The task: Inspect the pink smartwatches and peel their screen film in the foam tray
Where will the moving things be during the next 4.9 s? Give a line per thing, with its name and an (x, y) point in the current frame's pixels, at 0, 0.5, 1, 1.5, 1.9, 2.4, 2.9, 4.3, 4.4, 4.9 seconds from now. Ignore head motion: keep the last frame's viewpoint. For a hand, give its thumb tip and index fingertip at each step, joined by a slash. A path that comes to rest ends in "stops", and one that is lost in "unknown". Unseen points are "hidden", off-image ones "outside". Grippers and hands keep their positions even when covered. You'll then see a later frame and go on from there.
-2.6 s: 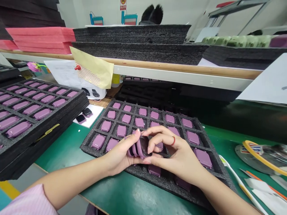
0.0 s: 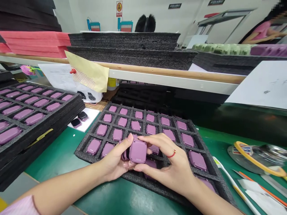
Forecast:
pink smartwatch: (127, 153) (122, 139) (136, 152) (137, 153) (137, 154) (136, 153) (137, 157) hidden hidden hidden
pink smartwatch: (123, 155) (125, 155) (126, 155) (126, 156) (125, 157) (125, 157) (127, 152) (137, 151) stops
left hand: (134, 132)/(144, 151) (124, 124)/(130, 135) (138, 134)/(143, 153) (135, 133)/(150, 149) (134, 133)/(151, 152) (134, 134)/(149, 151) (138, 140)/(142, 157) (139, 133)/(146, 153) (137, 132)/(147, 149) (132, 130)/(152, 150)
right hand: (133, 165)/(138, 138) (140, 154)/(143, 145) (136, 158)/(139, 159) (137, 166)/(141, 136) (133, 168)/(134, 141) (157, 169)/(143, 161) (131, 167)/(134, 142) (135, 162)/(140, 156) (137, 162)/(142, 159) (143, 159)/(149, 141)

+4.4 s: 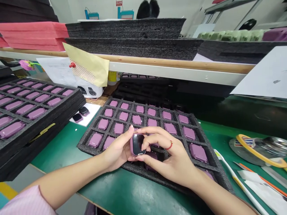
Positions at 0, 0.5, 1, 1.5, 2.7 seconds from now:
pink smartwatch: (139, 145) (139, 145) (138, 147) (138, 145) (148, 139)
left hand: (138, 124)/(148, 141) (133, 123)/(153, 141) (135, 124)/(152, 148) (136, 125)/(146, 142) (135, 121)/(140, 136)
right hand: (138, 153)/(143, 150) (144, 150)/(150, 132) (134, 159)/(136, 135) (157, 155)/(142, 152) (145, 143)/(147, 130)

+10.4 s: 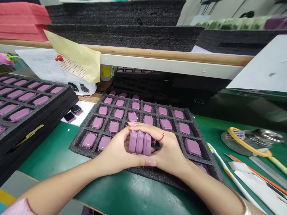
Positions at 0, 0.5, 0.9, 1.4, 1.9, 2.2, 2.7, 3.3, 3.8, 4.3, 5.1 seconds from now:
stack of three pink smartwatches: (140, 143) (144, 151) (147, 157) (147, 159) (148, 160) (148, 160) (147, 160) (148, 163) (149, 161) stops
small white cotton wad: hidden hidden hidden (285, 133) (158, 172) (155, 171) (156, 156) (158, 162) (162, 151) (157, 162) (159, 154)
left hand: (159, 165)/(150, 132) (161, 169)/(150, 135) (168, 175)/(153, 147) (164, 179)/(155, 150) (165, 183)/(158, 154) (165, 183)/(158, 155) (166, 184)/(158, 156) (164, 185)/(159, 158) (163, 185)/(159, 156) (163, 184)/(159, 156) (162, 180)/(156, 153)
right hand: (133, 150)/(131, 130) (169, 185)/(174, 144) (250, 163)/(244, 158) (283, 133)/(283, 136) (168, 175)/(160, 175) (166, 166)/(160, 170) (165, 164)/(160, 168) (165, 163)/(162, 165) (169, 154)/(168, 154) (163, 164)/(161, 167) (171, 158)/(169, 161)

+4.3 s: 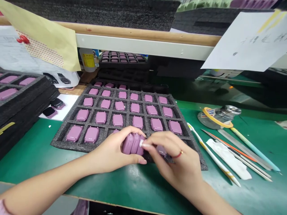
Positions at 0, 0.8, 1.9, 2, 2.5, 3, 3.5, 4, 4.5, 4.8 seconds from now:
stack of three pink smartwatches: (134, 145) (132, 143) (134, 144) (133, 142) (133, 143) (130, 141) (134, 139) (132, 140) (133, 141) (135, 139)
small white cotton wad: (142, 143) (142, 135) (199, 145) stops
white cleaning cloth: (229, 158) (229, 158) (155, 147) (134, 152) (173, 127) (227, 149) stops
left hand: (147, 161)/(144, 138) (146, 159)/(141, 135) (148, 161)/(143, 137) (148, 163)/(144, 138) (147, 164)/(141, 137) (147, 163)/(138, 131) (129, 120)/(135, 138) (150, 164)/(142, 130) (149, 162)/(143, 137) (144, 150)/(140, 134)
right hand: (146, 144)/(144, 146) (153, 137)/(151, 139) (169, 150)/(164, 151) (146, 154)/(140, 158) (175, 122)/(173, 124) (134, 157)/(131, 119) (121, 149)/(123, 103) (118, 148)/(127, 98) (119, 149)/(127, 102) (120, 148)/(128, 99)

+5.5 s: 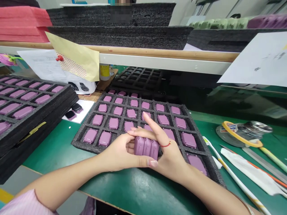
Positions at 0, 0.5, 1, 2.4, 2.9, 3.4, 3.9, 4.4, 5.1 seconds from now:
stack of three pink smartwatches: (146, 148) (145, 149) (147, 145) (143, 147) (143, 150) (146, 153) (140, 146) (137, 144) (137, 146)
left hand: (159, 165)/(154, 146) (156, 164)/(156, 140) (154, 168)/(150, 122) (159, 161)/(154, 145) (154, 162)/(155, 140) (155, 164)/(158, 139) (142, 130)/(151, 141) (136, 127)/(147, 140) (130, 129)/(151, 141)
right hand: (133, 155)/(141, 115) (172, 133)/(153, 107) (133, 158)/(145, 110) (136, 153)/(146, 116) (169, 131)/(157, 109) (134, 159)/(141, 114) (138, 158)/(141, 136) (157, 137)/(161, 142) (153, 149)/(157, 123)

